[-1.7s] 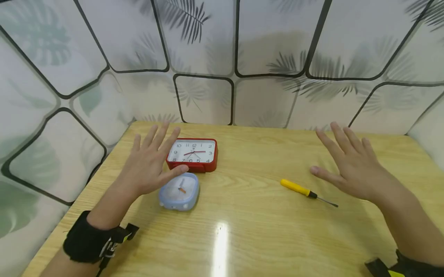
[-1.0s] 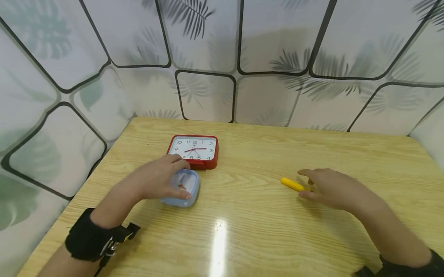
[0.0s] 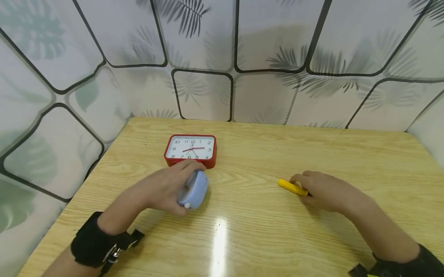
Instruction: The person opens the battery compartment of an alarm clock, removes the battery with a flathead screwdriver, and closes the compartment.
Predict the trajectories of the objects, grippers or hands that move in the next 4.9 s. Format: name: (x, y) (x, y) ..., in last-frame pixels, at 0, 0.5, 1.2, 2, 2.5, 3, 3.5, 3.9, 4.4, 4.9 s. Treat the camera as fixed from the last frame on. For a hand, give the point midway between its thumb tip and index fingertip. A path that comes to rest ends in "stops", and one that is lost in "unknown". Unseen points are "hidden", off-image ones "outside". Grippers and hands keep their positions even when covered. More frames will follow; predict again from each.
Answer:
light blue alarm clock: (194, 190) (205, 192) (206, 196) (218, 203) (234, 208) (241, 212) (249, 211) (251, 211) (255, 213) (255, 211)
light blue battery cover: hidden (211, 203) (211, 202) (218, 209) (235, 215) (241, 219) (250, 218) (253, 219) (257, 222) (256, 218)
left hand: (197, 188) (209, 190) (208, 192) (211, 202) (220, 207) (220, 217) (229, 223) (231, 228) (233, 235) (234, 231)
right hand: (293, 192) (293, 193) (294, 193) (288, 188) (275, 190) (265, 208) (260, 217) (261, 220) stops

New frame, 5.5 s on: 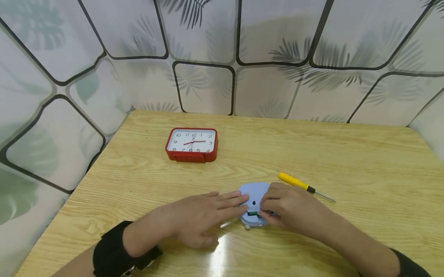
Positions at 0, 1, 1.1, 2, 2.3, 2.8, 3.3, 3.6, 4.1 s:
light blue alarm clock: (257, 205) (257, 205) (257, 205) (247, 196) (247, 196) (247, 194) (246, 195) (253, 198) (253, 198)
yellow-handled flathead screwdriver: (305, 186) (305, 186) (305, 186) (305, 186) (305, 186) (310, 182) (310, 166) hidden hidden
light blue battery cover: (259, 210) hidden hidden (309, 170) (312, 170) (312, 172) (313, 174) (313, 174) hidden
left hand: (234, 222) (233, 218) (232, 218) (230, 213) (230, 213) (230, 212) (230, 212) (233, 215) (234, 216)
right hand: (262, 212) (262, 206) (264, 201) (318, 174) (303, 176) (296, 185) (285, 164) (286, 167) (282, 175)

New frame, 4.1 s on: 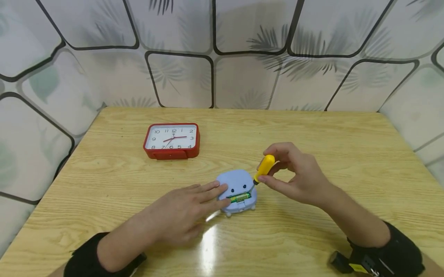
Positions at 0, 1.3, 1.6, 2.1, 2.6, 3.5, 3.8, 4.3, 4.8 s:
yellow-handled flathead screwdriver: (262, 173) (260, 179) (260, 180) (262, 175) (266, 174) (272, 172) (274, 168) (267, 165) (256, 174)
right hand: (263, 167) (258, 181) (255, 183) (258, 180) (263, 178) (270, 175) (273, 171) (263, 165) (254, 178)

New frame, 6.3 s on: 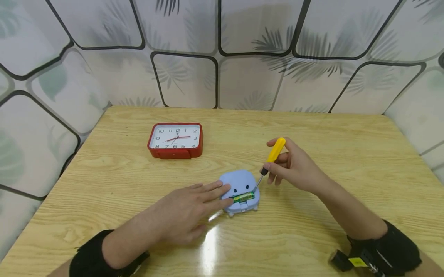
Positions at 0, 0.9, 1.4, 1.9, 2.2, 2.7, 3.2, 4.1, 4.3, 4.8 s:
yellow-handled flathead screwdriver: (271, 161) (266, 164) (265, 165) (262, 167) (260, 169) (257, 171) (255, 175) (265, 182) (264, 187) (272, 185)
right hand: (265, 156) (264, 152) (262, 159) (262, 162) (259, 164) (255, 169) (253, 172) (261, 176) (260, 178) (241, 201)

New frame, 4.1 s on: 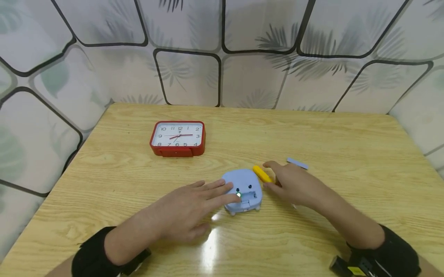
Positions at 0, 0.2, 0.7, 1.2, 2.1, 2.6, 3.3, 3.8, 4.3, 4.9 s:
green battery: (239, 196) (238, 196) (241, 195) (242, 197) (255, 180) (283, 153) (300, 149) (301, 153) stops
right hand: (263, 175) (263, 177) (244, 200) (243, 200) (257, 180) (283, 153) (298, 148) (298, 152) (298, 151) (298, 170)

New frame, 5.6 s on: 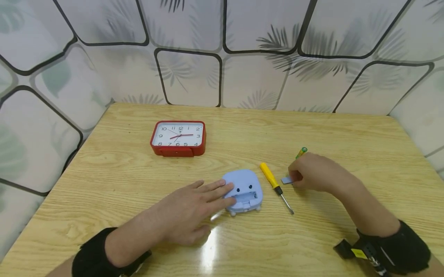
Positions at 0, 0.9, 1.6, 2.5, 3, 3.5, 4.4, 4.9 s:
light blue battery cover: (289, 180) (282, 180) (256, 200) (245, 202) stops
right hand: (297, 185) (284, 185) (259, 204) (251, 207) (250, 207) (250, 208) (250, 209) (252, 214)

